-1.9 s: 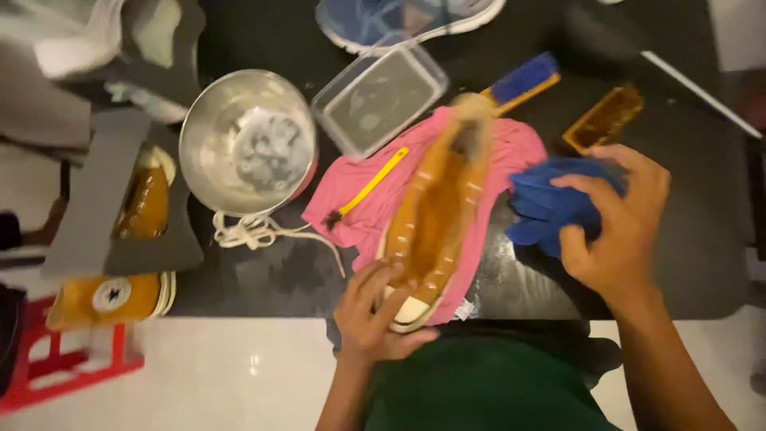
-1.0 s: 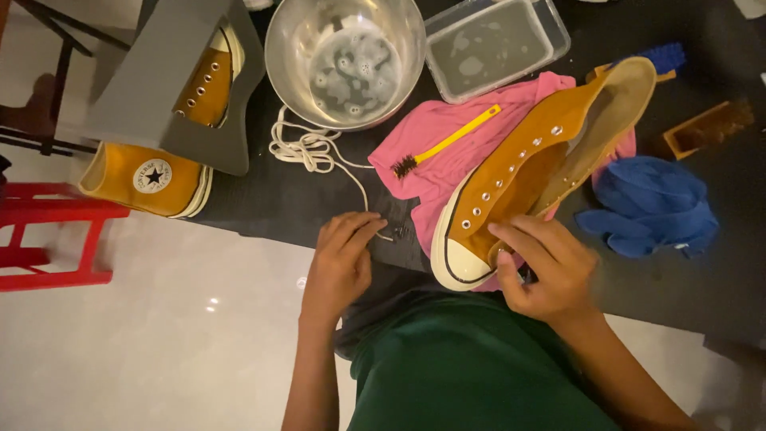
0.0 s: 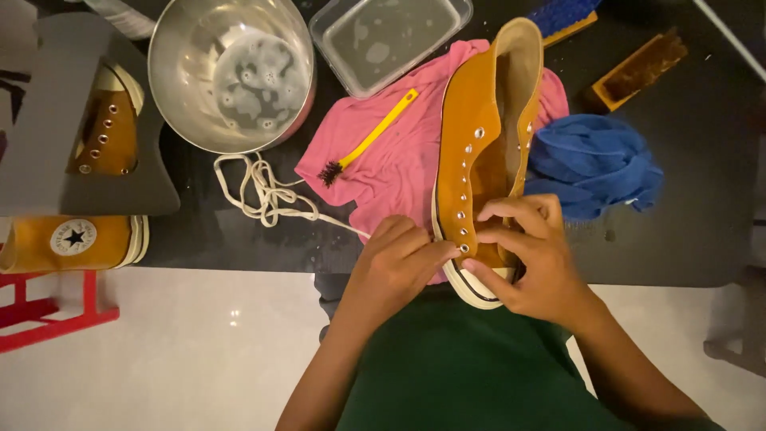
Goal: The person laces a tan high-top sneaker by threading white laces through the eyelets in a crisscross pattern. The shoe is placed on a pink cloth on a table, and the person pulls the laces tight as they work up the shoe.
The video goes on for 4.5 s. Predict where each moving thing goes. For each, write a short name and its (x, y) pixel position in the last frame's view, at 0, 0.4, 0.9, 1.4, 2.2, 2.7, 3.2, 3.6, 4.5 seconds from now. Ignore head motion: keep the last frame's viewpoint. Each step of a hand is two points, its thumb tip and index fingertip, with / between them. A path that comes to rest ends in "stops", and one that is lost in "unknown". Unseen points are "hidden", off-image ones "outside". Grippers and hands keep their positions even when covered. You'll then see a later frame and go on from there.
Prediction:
tan high-top sneaker: (487, 165) (483, 159) (485, 161) (481, 165) (486, 162) (500, 162) (518, 149) (493, 154) (487, 159)
white shoelace: (273, 198) (274, 193) (284, 189) (283, 186) (282, 191) (313, 212) (336, 215) (334, 221) (327, 223)
left hand: (450, 249)/(455, 247) (449, 250)/(460, 249) (450, 252)/(448, 253) (454, 246)/(458, 240) (490, 263)/(486, 233) (487, 249)/(498, 233) (537, 240)/(549, 242) (517, 254)/(516, 247) (499, 243)/(503, 241)
right hand: (464, 256)/(477, 244) (465, 256)/(479, 247) (473, 250)/(472, 243) (478, 237)/(473, 234) (493, 242)/(490, 242) (549, 236)/(541, 235) (525, 245)/(537, 234) (520, 243)/(528, 248) (508, 249)/(521, 243)

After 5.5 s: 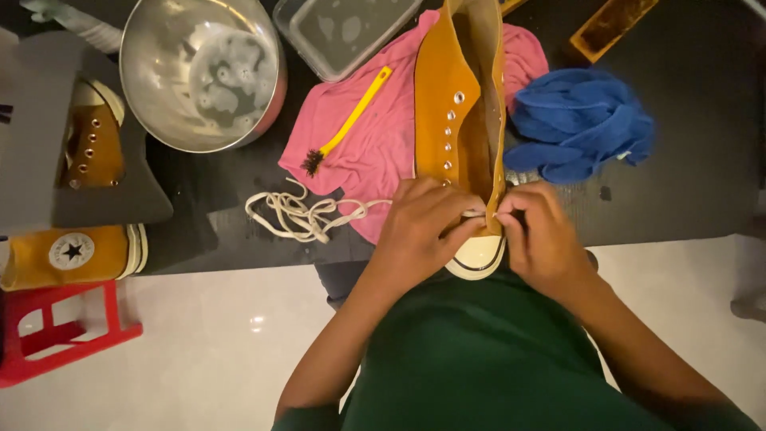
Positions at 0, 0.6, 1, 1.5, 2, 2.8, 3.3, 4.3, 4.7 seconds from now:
white shoelace: (305, 217) (306, 211) (462, 224) (463, 219) (451, 220) (387, 200) (365, 194) (486, 219) (465, 215)
left hand: (481, 219)/(485, 205) (476, 216)/(469, 209) (472, 218)/(442, 210) (475, 221)/(453, 194) (368, 205)/(381, 198) (477, 246)/(491, 213) (520, 228)/(481, 190) (507, 236)/(452, 213) (427, 229)/(388, 201)
right hand: (506, 210)/(504, 209) (500, 218)/(502, 203) (653, 178)/(645, 183) (488, 224)/(503, 221) (545, 191)/(547, 215) (527, 213)/(530, 195) (520, 223)/(544, 235) (647, 163)/(637, 183) (550, 202)/(567, 163)

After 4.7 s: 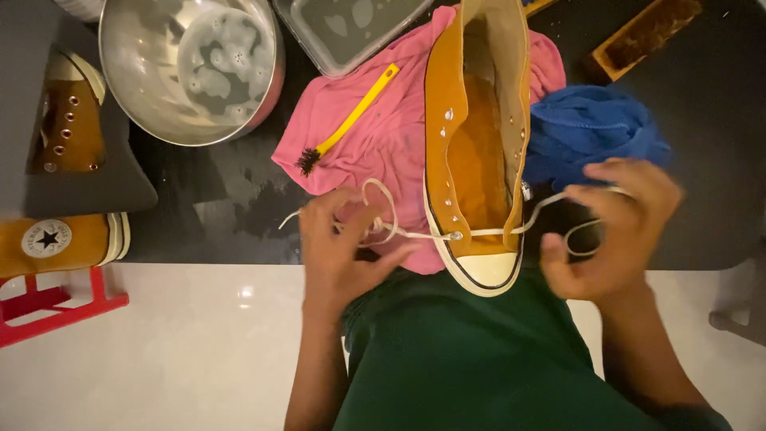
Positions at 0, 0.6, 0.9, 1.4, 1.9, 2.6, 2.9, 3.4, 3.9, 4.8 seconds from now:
tan high-top sneaker: (476, 141) (475, 141) (475, 145) (483, 144) (488, 141) (484, 145) (468, 144) (471, 141) (458, 144) (459, 158)
white shoelace: (461, 235) (428, 233) (409, 233) (412, 229) (411, 230) (375, 219) (485, 239) (485, 234) (460, 235) (467, 231)
left hand: (420, 244)/(382, 214) (278, 219)/(289, 227) (226, 198)/(187, 176) (287, 189)/(285, 188) (333, 216)/(338, 212) (516, 265)/(502, 194) (493, 248)/(450, 215) (493, 247)/(459, 224) (476, 246)/(432, 233) (454, 255)/(446, 256)
right hand: (549, 229)/(571, 191) (518, 223)/(525, 223) (519, 235)/(525, 226) (548, 223)/(557, 244) (516, 235)/(535, 223) (515, 240)/(534, 252) (664, 190)/(697, 226) (525, 224)/(537, 231) (670, 172)/(678, 160) (618, 190)/(622, 194)

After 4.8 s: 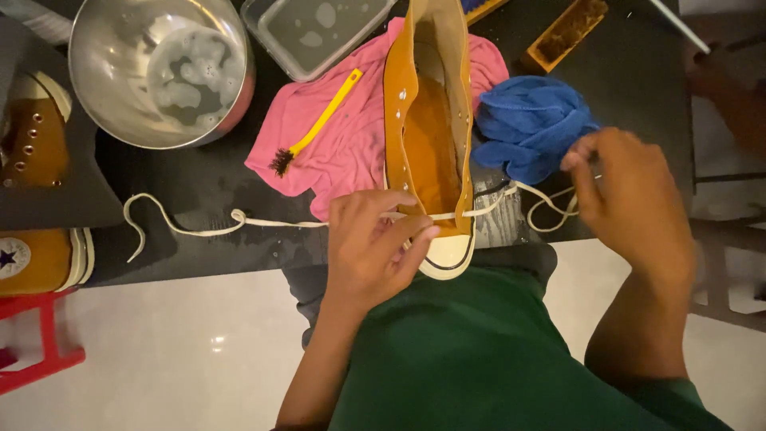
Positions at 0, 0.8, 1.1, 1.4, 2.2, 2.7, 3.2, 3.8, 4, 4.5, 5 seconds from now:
tan high-top sneaker: (429, 138) (429, 125) (424, 121) (424, 121) (424, 121) (424, 121) (424, 121) (434, 125) (437, 127) (429, 126) (423, 121)
white shoelace: (443, 217) (459, 217) (436, 197) (439, 197) (441, 203) (441, 207) (447, 194) (438, 206) (442, 210) (438, 198) (409, 193)
left hand: (433, 224)/(426, 225) (451, 220)/(443, 203) (421, 208)/(413, 210) (406, 203)/(401, 203) (486, 243)/(506, 194) (474, 248)/(462, 232) (438, 229)/(429, 222) (427, 207)/(448, 207) (445, 220)/(450, 219) (441, 208)/(423, 185) (413, 207)/(405, 189)
right hand: (569, 162)/(574, 165) (482, 205)/(487, 194) (483, 179)/(487, 155) (572, 133)/(604, 117) unknown

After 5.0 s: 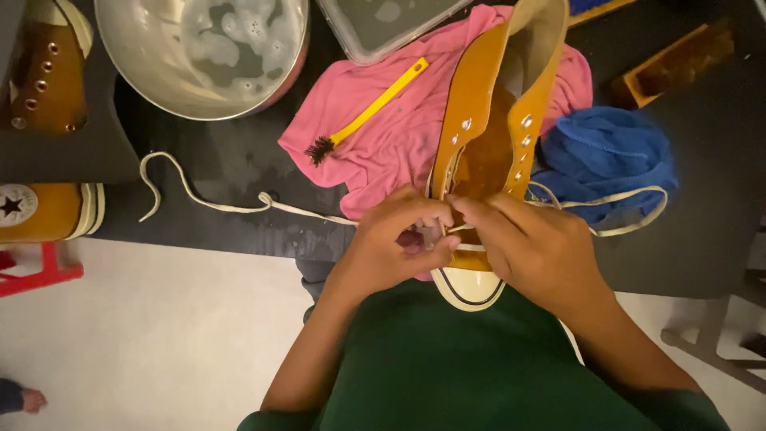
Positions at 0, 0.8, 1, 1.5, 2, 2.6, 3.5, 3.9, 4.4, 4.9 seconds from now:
white shoelace: (457, 230) (449, 228) (443, 230) (444, 237) (415, 230) (452, 237) (412, 235) (352, 224) (367, 220) (356, 217)
left hand: (457, 243)/(454, 224) (461, 245)/(456, 229) (459, 246)/(450, 218) (439, 228)/(440, 229) (263, 230)/(288, 240) (446, 236)/(430, 237) (369, 214)/(366, 205) (446, 238)/(433, 243) (324, 204)/(341, 221) (267, 187)/(267, 195)
right hand: (484, 214)/(458, 203) (469, 220)/(461, 214) (465, 223)/(468, 208) (464, 230)/(469, 205) (477, 243)/(480, 205) (486, 242)/(486, 220) (519, 256)/(510, 241) (521, 238)/(500, 221) (517, 242)/(500, 217) (520, 246)/(499, 220)

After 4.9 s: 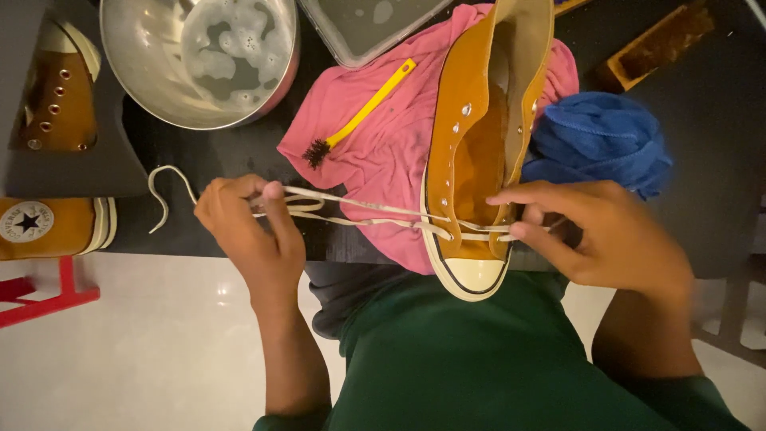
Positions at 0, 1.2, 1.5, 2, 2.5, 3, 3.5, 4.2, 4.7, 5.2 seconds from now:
white shoelace: (353, 210) (366, 212) (354, 211) (345, 208) (339, 200) (322, 202) (322, 215) (333, 232) (359, 219) (339, 209)
left hand: (266, 184)/(267, 193) (340, 202)/(340, 211) (304, 194)/(311, 204) (242, 188)/(252, 195) (307, 191)/(316, 193) (379, 234)/(399, 229) (413, 277)/(390, 264) (458, 339)/(436, 339) (294, 255)/(283, 258) (483, 270)/(480, 275)
right hand: (516, 228)/(494, 204) (522, 214)/(490, 198) (515, 219)/(490, 205) (517, 217)/(502, 218) (514, 219)/(500, 217) (514, 216)/(499, 217) (433, 263)/(424, 247) (502, 348)/(414, 282) (749, 139)/(750, 97) (517, 262)/(513, 239)

